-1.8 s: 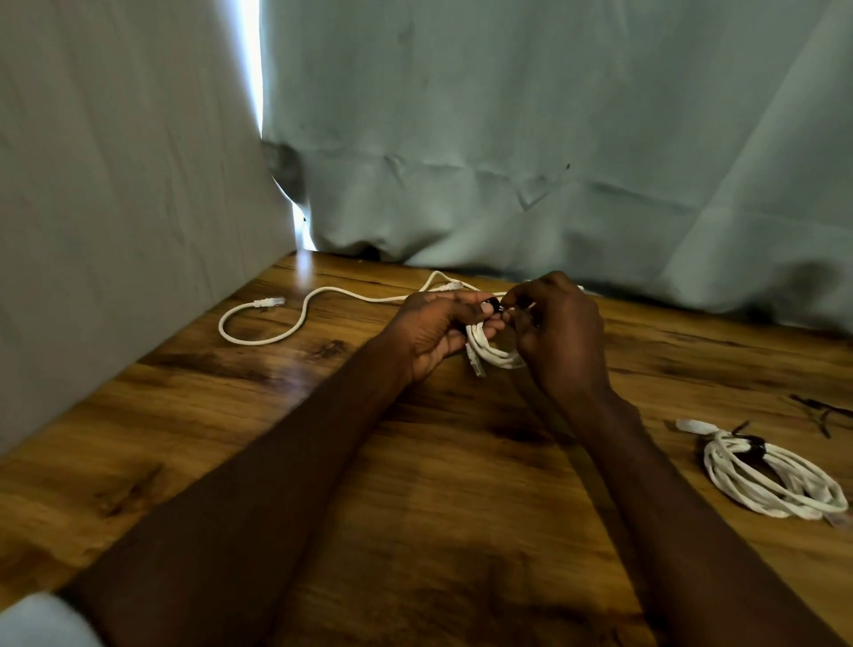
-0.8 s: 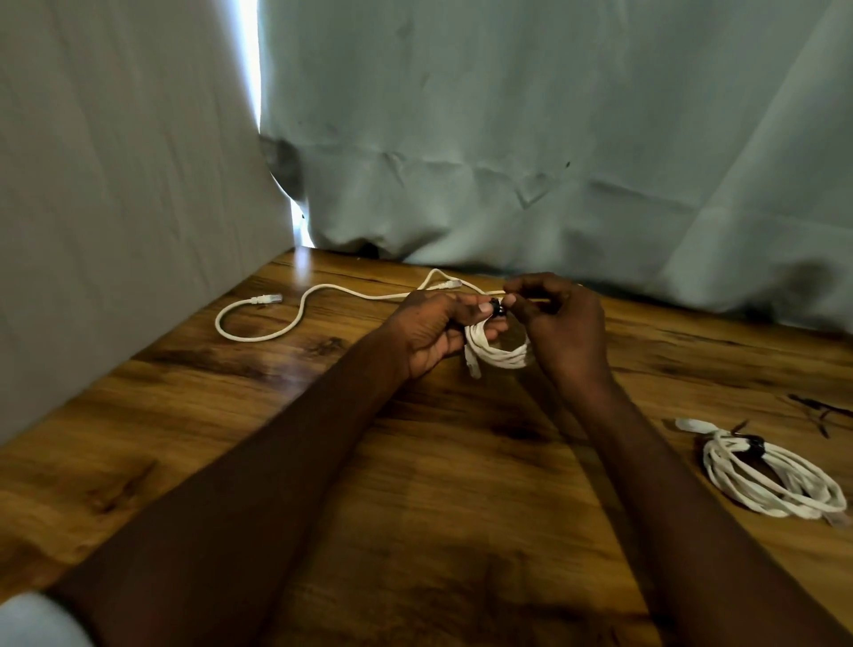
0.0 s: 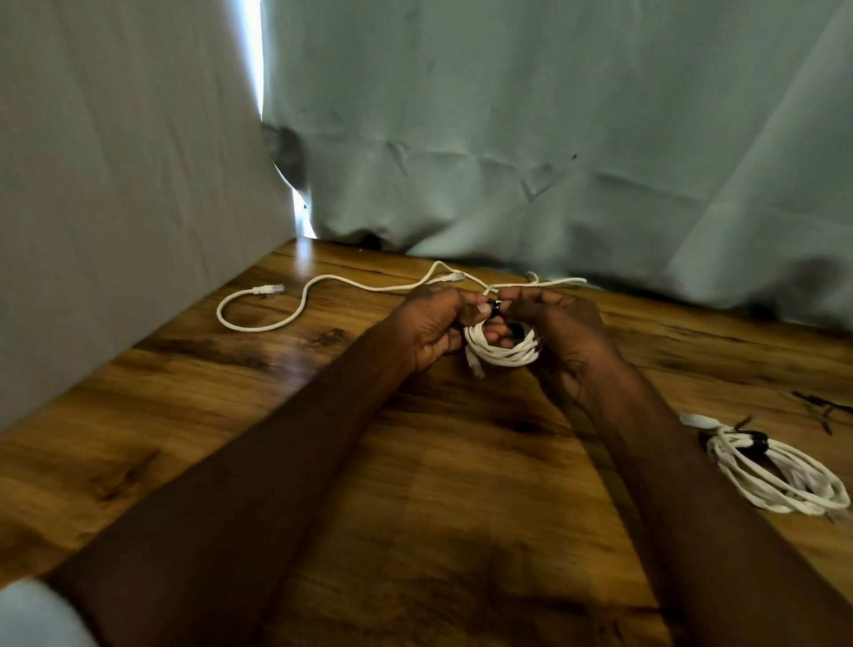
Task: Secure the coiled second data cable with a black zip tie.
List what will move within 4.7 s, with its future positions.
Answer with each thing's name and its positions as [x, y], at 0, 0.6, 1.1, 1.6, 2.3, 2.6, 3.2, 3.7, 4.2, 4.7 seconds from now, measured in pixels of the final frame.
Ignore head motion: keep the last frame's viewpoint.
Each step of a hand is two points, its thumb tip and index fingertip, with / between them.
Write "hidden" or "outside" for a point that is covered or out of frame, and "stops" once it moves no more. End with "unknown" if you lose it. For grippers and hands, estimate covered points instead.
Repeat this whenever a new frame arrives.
right hand: [504, 316]/[497, 302] [507, 309]/[506, 304] [503, 312]/[498, 298] [501, 307]/[500, 298] [511, 318]/[517, 286] [507, 320]/[506, 307] stops

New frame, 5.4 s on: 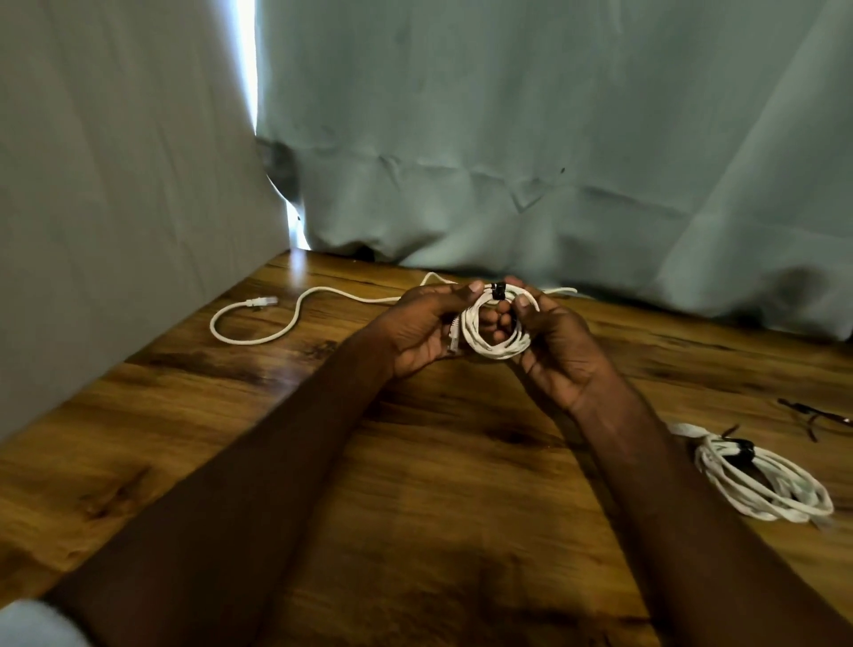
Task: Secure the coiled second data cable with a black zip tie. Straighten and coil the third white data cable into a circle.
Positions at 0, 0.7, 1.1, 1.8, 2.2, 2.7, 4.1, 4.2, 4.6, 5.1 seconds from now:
coiled white cable with black tie: [497, 321] [491, 292] [494, 288] [544, 320] [541, 366] [590, 367] [706, 440] stops
white data cable without tie: [363, 300] [363, 300] [363, 300] [363, 300] [363, 300] [363, 300] [401, 310] [412, 303] [488, 240] [473, 222]
left hand: [480, 294]/[496, 303] [478, 292]/[484, 281] [470, 298]/[470, 293] [483, 304]/[476, 304] [490, 335]/[501, 324] [486, 336]/[500, 324] [370, 311]/[357, 301] [386, 300]/[380, 296] [426, 310]/[423, 307] [406, 231]/[412, 254]
right hand: [508, 302]/[496, 282] [495, 315]/[500, 267] [502, 316]/[509, 269] [537, 352]/[536, 310] [541, 349]/[553, 296] [548, 369]/[561, 345] [451, 325]/[451, 265] [436, 319]/[436, 282] [523, 276]/[519, 275] [480, 267]/[466, 276]

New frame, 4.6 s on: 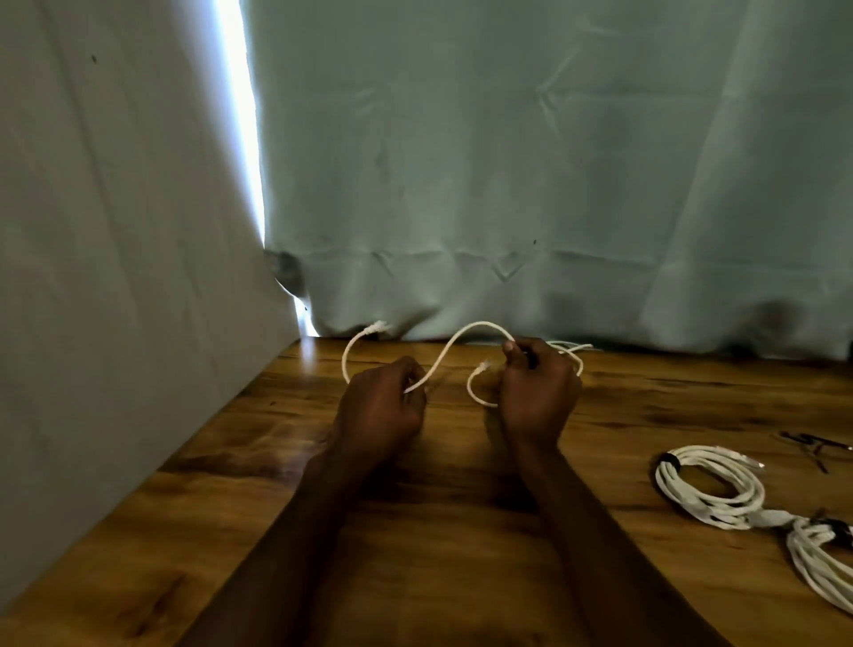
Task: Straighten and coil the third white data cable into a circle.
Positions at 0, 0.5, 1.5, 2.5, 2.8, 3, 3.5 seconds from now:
white data cable without tie: [467, 328] [445, 325] [429, 375] [443, 406] [416, 413] [422, 394] [352, 375]
left hand: [426, 387]/[423, 385] [398, 324]/[404, 344] [423, 348]/[435, 394] [399, 341]/[410, 368] [441, 366]/[444, 397] [428, 349]/[433, 380] [325, 333]/[327, 333]
right hand: [510, 345]/[506, 344] [469, 344]/[457, 352] [435, 353]/[437, 359] [382, 440]/[402, 448] [441, 349]/[444, 372] [475, 324]/[475, 354] [396, 423]/[401, 443]

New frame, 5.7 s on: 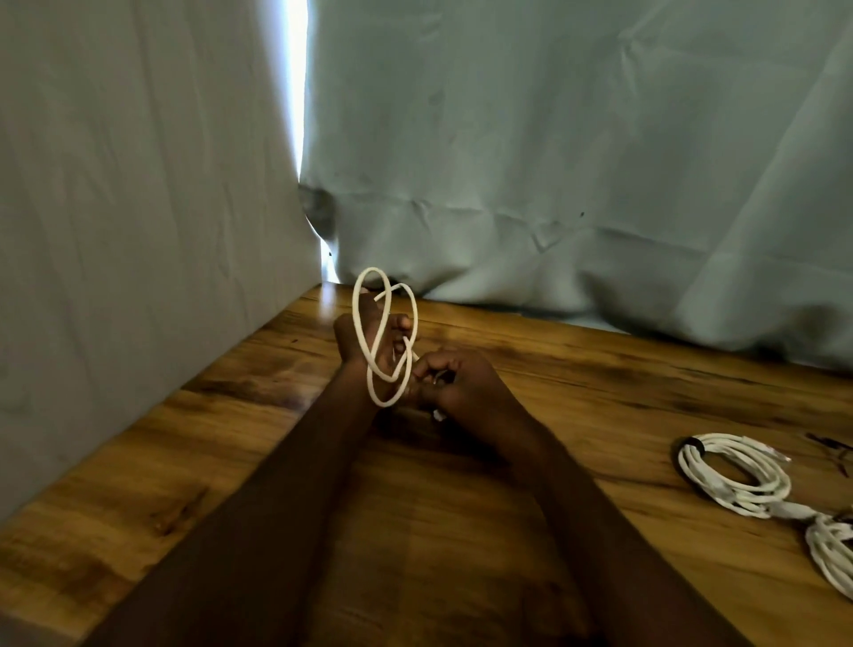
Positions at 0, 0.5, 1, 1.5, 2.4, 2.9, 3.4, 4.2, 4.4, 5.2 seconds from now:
white data cable without tie: [386, 336] [427, 302] [439, 310] [441, 319] [425, 315] [439, 319] [450, 319] [446, 292] [447, 294] [478, 352]
right hand: [403, 391]/[407, 384] [420, 330]/[435, 304] [521, 293]/[511, 283] [538, 312]/[539, 276] [479, 374]/[480, 331] [524, 349]/[528, 354] [555, 340]/[565, 337] [421, 366]/[426, 342] [411, 360]/[437, 332] [484, 315]/[466, 340]

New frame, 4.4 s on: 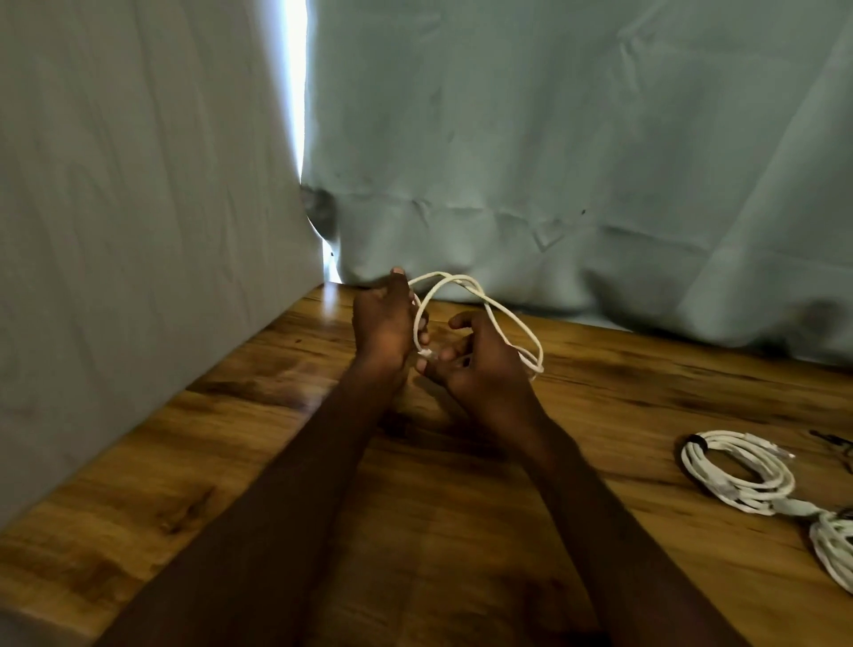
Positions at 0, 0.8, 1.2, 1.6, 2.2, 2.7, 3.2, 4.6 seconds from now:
white data cable without tie: [449, 293] [480, 351] [425, 334] [476, 345] [470, 353] [495, 360] [469, 343] [438, 312]
left hand: [399, 267]/[420, 303] [461, 274]/[454, 308] [423, 281]/[432, 311] [438, 284]/[445, 298] [471, 278]/[499, 315] [489, 317]/[484, 353] [457, 293]/[451, 341] [390, 271]/[409, 305]
right hand: [413, 360]/[439, 331] [486, 314]/[468, 339] [449, 313]/[466, 311] [478, 326]/[470, 354] [413, 387]/[434, 436] [495, 299]/[481, 371] [593, 336]/[587, 316] [457, 322]/[461, 314]

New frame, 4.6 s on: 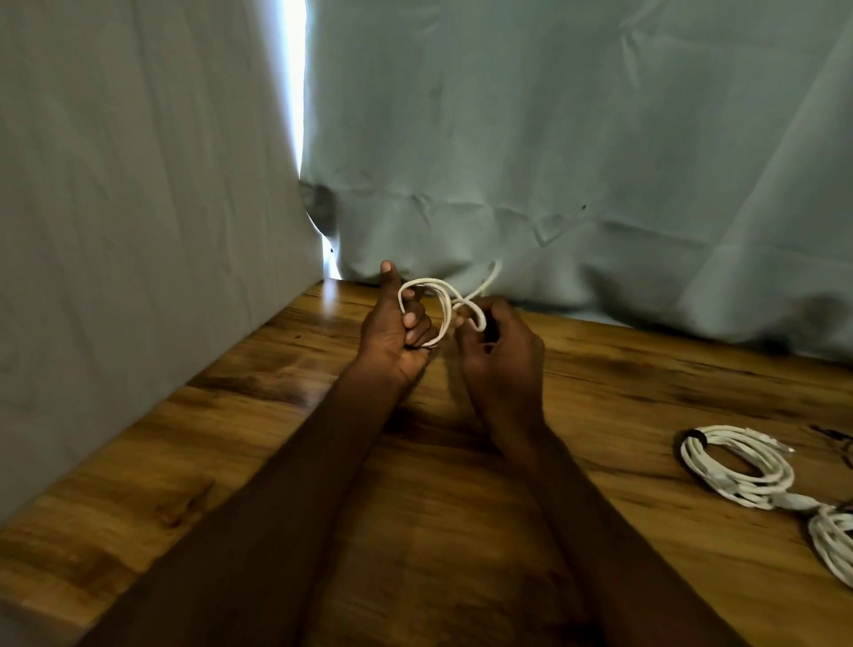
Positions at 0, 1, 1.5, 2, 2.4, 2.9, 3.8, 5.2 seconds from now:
white data cable without tie: [437, 307] [475, 349] [484, 332] [452, 323] [502, 360] [464, 331] [476, 332] [435, 317]
left hand: [389, 266]/[408, 300] [487, 297]/[461, 352] [482, 293]/[468, 329] [430, 256]/[436, 300] [480, 315]/[453, 355] [456, 285]/[463, 315] [474, 290]/[483, 312] [424, 269]/[431, 312]
right hand: [456, 317]/[461, 309] [580, 318]/[602, 308] [548, 325]/[500, 307] [436, 356]/[430, 354] [539, 292]/[488, 285] [498, 300]/[471, 311] [498, 321]/[483, 303] [421, 347]/[419, 338]

